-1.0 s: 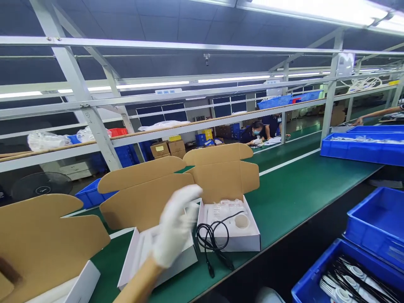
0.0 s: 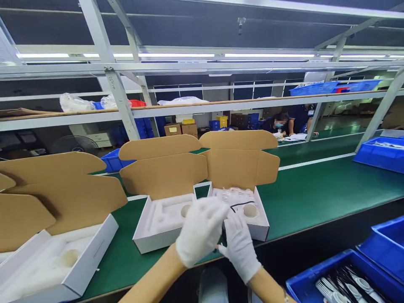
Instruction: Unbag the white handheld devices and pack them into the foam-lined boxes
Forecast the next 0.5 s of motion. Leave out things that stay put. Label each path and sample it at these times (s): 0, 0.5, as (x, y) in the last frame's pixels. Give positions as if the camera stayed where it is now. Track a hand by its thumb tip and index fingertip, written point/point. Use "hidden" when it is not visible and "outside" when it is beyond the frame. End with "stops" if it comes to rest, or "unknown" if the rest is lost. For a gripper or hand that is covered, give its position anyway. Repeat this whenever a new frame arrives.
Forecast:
right hand: (220, 236)/(227, 216) (237, 203)/(234, 199)

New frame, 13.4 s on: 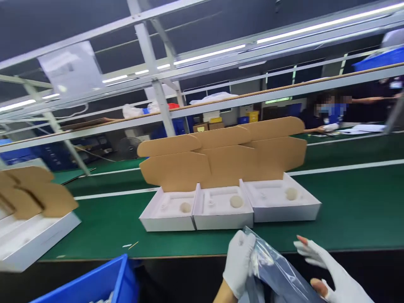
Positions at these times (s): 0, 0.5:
clear plastic bag: (278, 274) (299, 282)
left hand: (255, 233)/(248, 249) (266, 226)/(262, 238)
right hand: (313, 288)/(302, 238) (324, 258)/(347, 287)

